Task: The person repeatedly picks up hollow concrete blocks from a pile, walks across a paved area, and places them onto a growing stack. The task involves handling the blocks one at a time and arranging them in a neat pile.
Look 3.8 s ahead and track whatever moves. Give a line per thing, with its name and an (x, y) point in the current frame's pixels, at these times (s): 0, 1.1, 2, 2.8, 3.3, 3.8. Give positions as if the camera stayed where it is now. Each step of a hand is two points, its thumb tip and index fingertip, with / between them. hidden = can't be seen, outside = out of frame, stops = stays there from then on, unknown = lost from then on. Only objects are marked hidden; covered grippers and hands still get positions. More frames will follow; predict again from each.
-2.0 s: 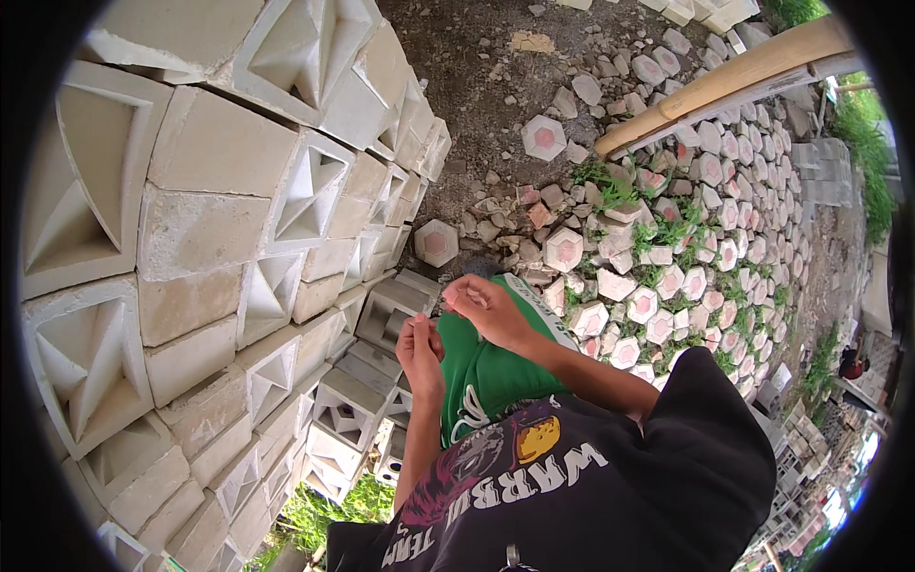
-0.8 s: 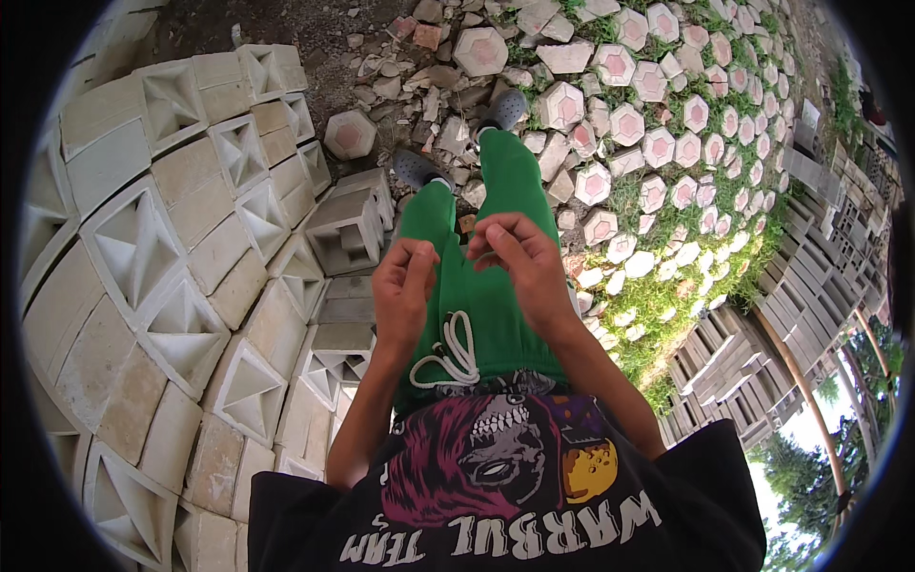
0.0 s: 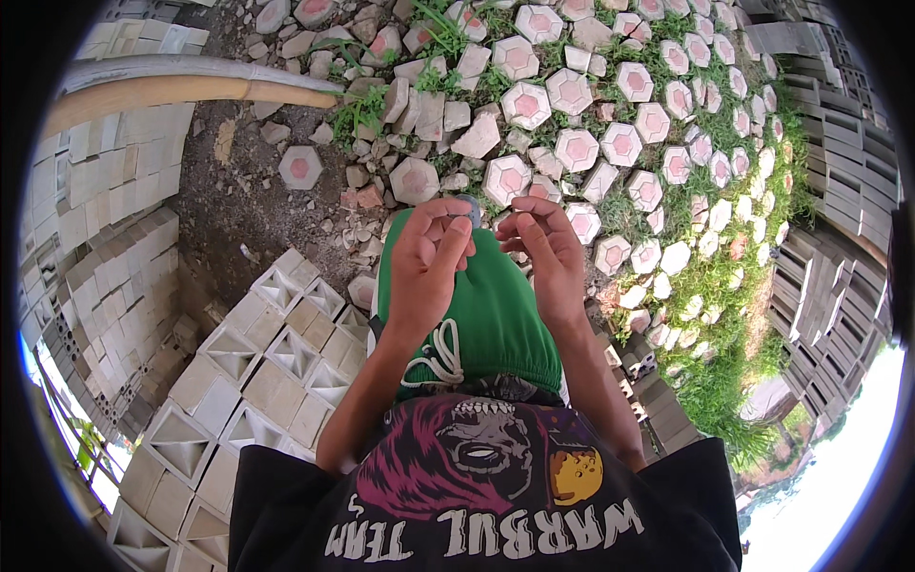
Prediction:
left hand: (463, 222)/(467, 210) outside unknown
right hand: (525, 219)/(516, 204) outside unknown

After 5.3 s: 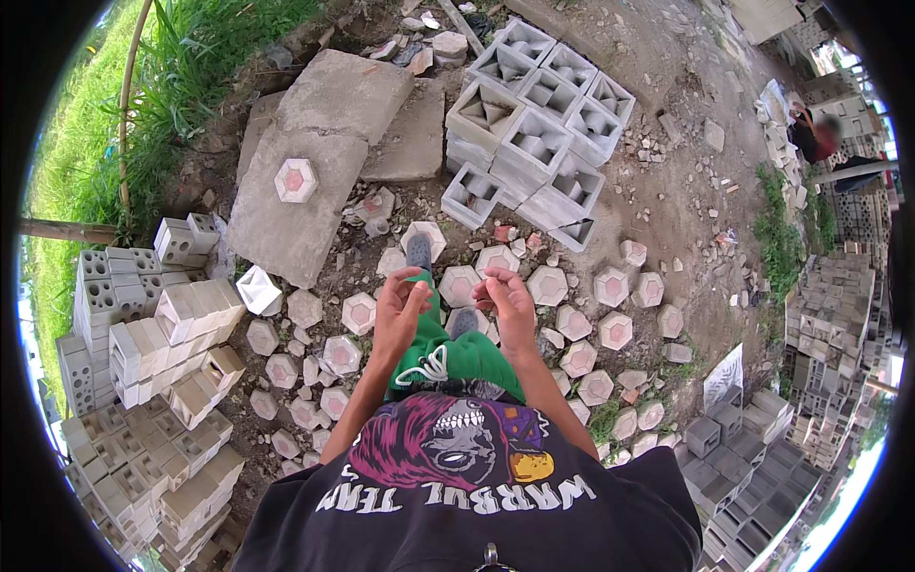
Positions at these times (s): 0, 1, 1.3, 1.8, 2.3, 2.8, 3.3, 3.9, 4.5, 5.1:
gray square hollow concrete block: (472, 192) (472, 192) (472, 192) (474, 198) (473, 200) (470, 206) (468, 211) (468, 218) (462, 222) (461, 214)
left hand: (423, 282)/(422, 270) (461, 164)/(459, 162) (469, 190)/(466, 188) (460, 188)/(451, 180) (459, 188)/(455, 187) (454, 199)/(447, 199) (442, 184)/(438, 194) (447, 185)/(448, 192) (439, 191)/(443, 199) (424, 177)/(436, 184)
right hand: (492, 280)/(487, 272) (490, 172)/(492, 173) (487, 191)/(488, 193) (490, 199)/(505, 202) (488, 197)/(497, 204) (500, 192)/(497, 201) (506, 202)/(492, 215) (501, 220)/(487, 222) (495, 222)/(485, 225) (503, 218)/(491, 219)

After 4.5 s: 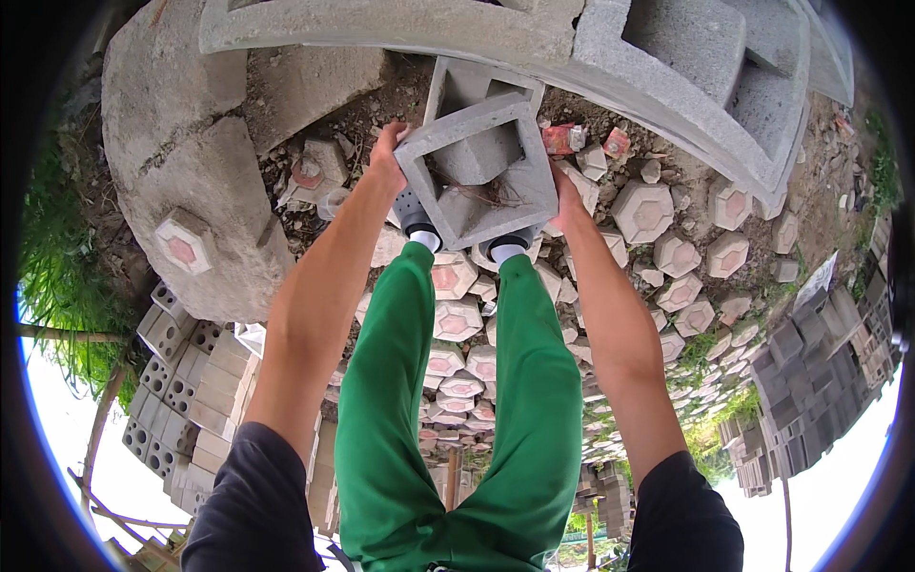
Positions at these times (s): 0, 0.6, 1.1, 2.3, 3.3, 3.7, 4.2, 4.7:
gray square hollow concrete block: (478, 170) (471, 328) hidden hidden (795, 529) (784, 522) (761, 521) (747, 519)
left hand: (404, 121)/(422, 129) (320, 248)/(362, 250) unknown
right hand: (548, 157)/(527, 161) (593, 294)/(559, 294) unknown

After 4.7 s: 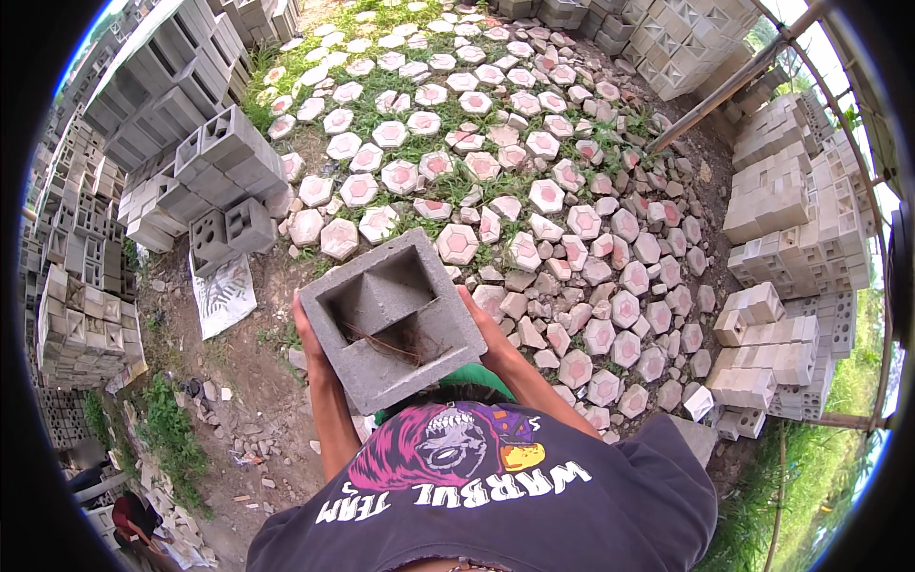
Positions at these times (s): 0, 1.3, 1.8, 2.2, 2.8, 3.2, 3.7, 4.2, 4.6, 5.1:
gray square hollow concrete block: (390, 320) (400, 66) (398, 8) outside outside outside outside outside outside outside
left hand: (291, 284)/(327, 271) (329, 40)/(356, 41) outside outside outside outside outside outside outside outside
right hand: (467, 287)/(439, 303) (457, 49)/(436, 75) (447, 2)/(432, 19) outside outside outside outside outside outside outside

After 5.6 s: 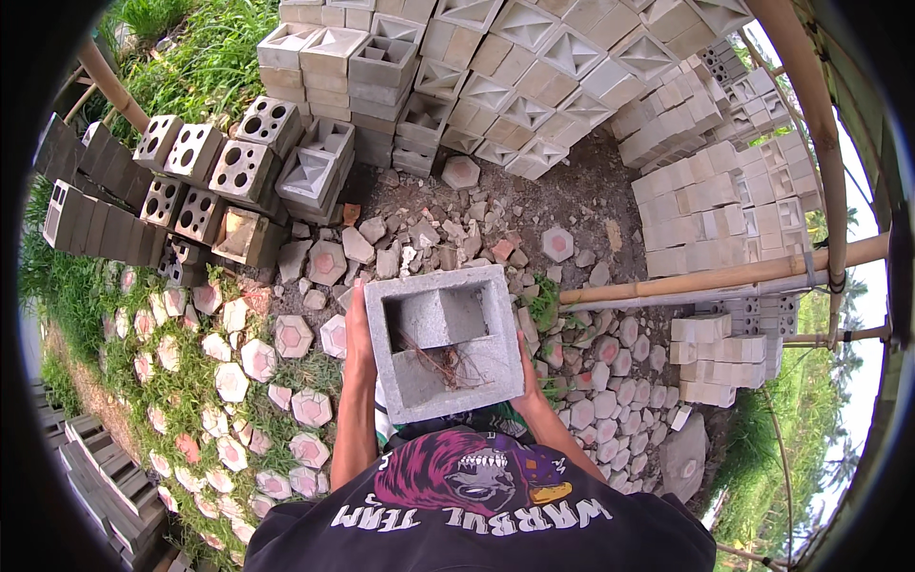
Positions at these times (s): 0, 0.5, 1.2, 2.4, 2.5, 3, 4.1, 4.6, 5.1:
gray square hollow concrete block: (445, 343) (423, 265) (470, 151) (450, 145) (448, 144) (438, 141) (438, 145) (425, 127) (424, 119)
left hand: (352, 285)/(382, 295) (333, 278)/(361, 269) (391, 157)/(408, 162) (409, 144)/(419, 153) (408, 143)/(417, 152) (401, 145)/(407, 155) (412, 162)/(422, 157) (383, 144)/(398, 147) (385, 141)/(399, 140)
right hand: (520, 333)/(490, 332) (486, 241)/(464, 268) (514, 143)/(488, 173) (486, 147)/(475, 164) (483, 146)/(472, 162) (463, 134)/(454, 150) (463, 143)/(455, 154) (451, 128)/(440, 136) (456, 108)/(456, 126)

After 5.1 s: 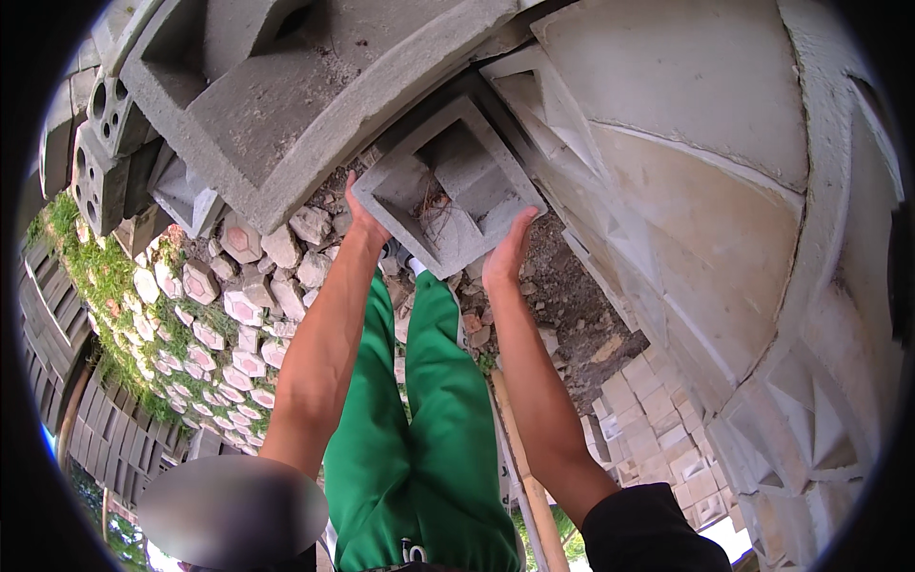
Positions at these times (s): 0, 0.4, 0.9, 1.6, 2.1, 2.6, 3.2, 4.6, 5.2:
gray square hollow concrete block: (449, 186) (450, 182) (460, 162) (461, 162) (466, 157) (469, 160) (478, 154) hidden hidden
left hand: (350, 166)/(395, 157) (349, 165)/(395, 154) (366, 134)/(413, 122) (369, 158)/(408, 138) (372, 153)/(414, 133) (386, 159)/(425, 139) (393, 281)/(413, 273) (279, 467)/(281, 457) (266, 508)/(266, 499)
right hand: (539, 210)/(524, 206) (533, 201)/(530, 199) (553, 175)/(551, 180) (576, 175)/(533, 146) (551, 154)/(524, 132) (529, 171)/(494, 156) (423, 280)/(425, 269) (250, 454)/(256, 441) (248, 499)/(252, 489)

